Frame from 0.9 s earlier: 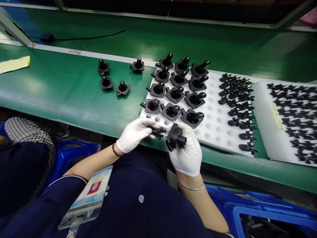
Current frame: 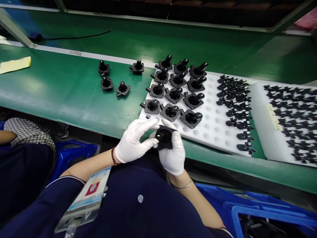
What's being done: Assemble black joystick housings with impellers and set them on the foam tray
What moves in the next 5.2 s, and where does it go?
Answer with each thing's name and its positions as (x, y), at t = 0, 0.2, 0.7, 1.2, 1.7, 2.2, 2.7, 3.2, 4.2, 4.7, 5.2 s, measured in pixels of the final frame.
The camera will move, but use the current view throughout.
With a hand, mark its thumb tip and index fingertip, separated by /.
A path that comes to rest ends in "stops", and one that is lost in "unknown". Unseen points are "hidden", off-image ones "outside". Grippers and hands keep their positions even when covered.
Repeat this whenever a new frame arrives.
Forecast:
black square housing with metal shaft: (165, 138) (169, 140) (181, 137) (167, 146) (222, 112) (222, 68) (216, 71) (217, 70) (219, 70) (218, 72) (215, 73)
black impeller rotor: (161, 137) (164, 140) (185, 136) (168, 146) (237, 111) (228, 64) (220, 67) (223, 66) hidden hidden hidden
left hand: (158, 140)/(160, 119) (159, 152)/(163, 127) (160, 146)/(162, 135) (160, 142)/(162, 138) (164, 127)/(163, 119) (129, 116)/(131, 112) (126, 116)/(128, 112) (124, 115)/(126, 112) (127, 115)/(127, 112) stops
right hand: (174, 130)/(161, 122) (182, 129)/(164, 122) (194, 132)/(171, 124) (167, 138)/(163, 129) (210, 115)/(210, 104) (210, 71)/(217, 73) (218, 72)/(221, 73) (228, 72)/(222, 73) (218, 72)/(216, 70) (214, 73)/(219, 67) (208, 70)/(216, 67)

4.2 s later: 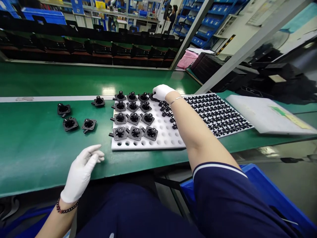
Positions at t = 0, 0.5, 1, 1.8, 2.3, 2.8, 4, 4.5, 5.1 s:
black impeller rotor: hidden hidden hidden hidden hidden (160, 98) (201, 154) (167, 174) (157, 163)
left hand: (98, 151)/(98, 146) (96, 151)/(96, 147) (98, 151)/(98, 147) (154, 93)/(157, 91) (154, 93)/(155, 94) (150, 94)/(151, 96) (199, 141)/(194, 146) (172, 168)/(167, 161) (157, 164)/(152, 158)
right hand: (155, 97)/(153, 96) (153, 98)/(154, 94) (150, 96)/(153, 94) (162, 100)/(156, 98) (162, 102)/(155, 99) (164, 100)/(157, 98) (197, 155)/(193, 140) (218, 184)/(221, 184) (298, 191)/(283, 193)

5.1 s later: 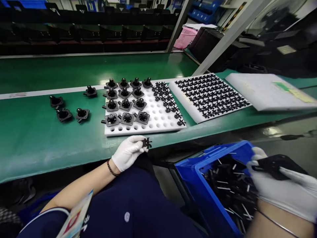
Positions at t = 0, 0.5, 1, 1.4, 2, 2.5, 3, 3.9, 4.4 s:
black impeller rotor: (147, 143) (124, 141) (123, 139) (123, 138) (123, 139) (123, 139) (124, 139) (140, 136) hidden
black square housing with metal shaft: (278, 167) (157, 128) (138, 135) (135, 134) (136, 134) (134, 136) (136, 137) (139, 137) hidden
left hand: (145, 143)/(143, 139) (123, 141)/(122, 138) (121, 137)/(122, 136) (124, 140)/(120, 131) (125, 142)/(121, 130) (123, 141)/(121, 132) (125, 142)/(122, 133) (136, 160)/(133, 135) (133, 150)/(131, 136)
right hand: (280, 156)/(266, 159) (156, 130)/(158, 117) (138, 144)/(142, 125) (135, 144)/(138, 124) (137, 144)/(140, 125) (132, 147)/(136, 126) (133, 147)/(139, 127) (147, 127)/(136, 128) unknown

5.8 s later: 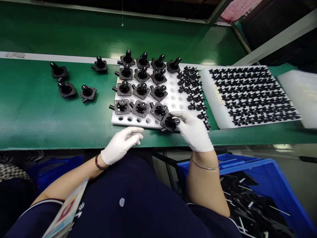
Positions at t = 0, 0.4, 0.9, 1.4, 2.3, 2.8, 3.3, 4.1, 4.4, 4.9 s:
black square housing with metal shaft: hidden hidden hidden (236, 170) hidden hidden (187, 160) (157, 147) (160, 147) (156, 149)
black impeller rotor: hidden hidden hidden hidden hidden (153, 90) (134, 128) (132, 137) (133, 140) (131, 142)
left hand: (140, 136)/(142, 131) (141, 139)/(142, 133) (141, 135)/(140, 131) (168, 109)/(164, 98) (198, 74)/(198, 67) (161, 93)/(152, 74) (131, 129)/(131, 122) (130, 129)/(134, 121) (132, 140)/(132, 124) (131, 146)/(129, 136)
right hand: (172, 119)/(168, 113) (176, 121)/(170, 114) (216, 129)/(208, 120) (234, 175)/(237, 173) unknown

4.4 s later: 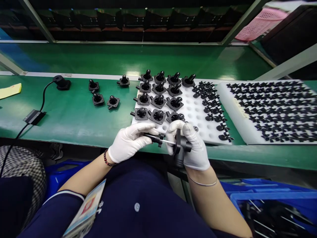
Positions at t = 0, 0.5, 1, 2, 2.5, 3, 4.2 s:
black square housing with metal shaft: (180, 147) (176, 150) (153, 147) (169, 124) (150, 122) (117, 82) hidden
black impeller rotor: (155, 139) (152, 141) (144, 144) (170, 122) (151, 119) (112, 78) hidden
black motor body with power cable: (62, 83) (62, 83) (62, 83) (62, 83) (59, 81) (57, 79) hidden
left hand: (155, 138)/(154, 126) (153, 145)/(151, 137) (144, 144)/(145, 139) (127, 139)/(135, 122) unknown
right hand: (185, 122)/(170, 131) (171, 122)/(162, 134) (158, 123)/(150, 136) (176, 109)/(161, 114) (158, 103)/(145, 109) (124, 52)/(100, 70) unknown

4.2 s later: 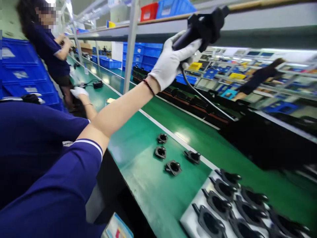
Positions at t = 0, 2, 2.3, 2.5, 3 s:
black square housing with metal shaft: (212, 25) (157, 104) stops
black motor body with power cable: (193, 36) (161, 109) stops
left hand: (180, 38)/(194, 54) outside outside outside outside/(229, 231)

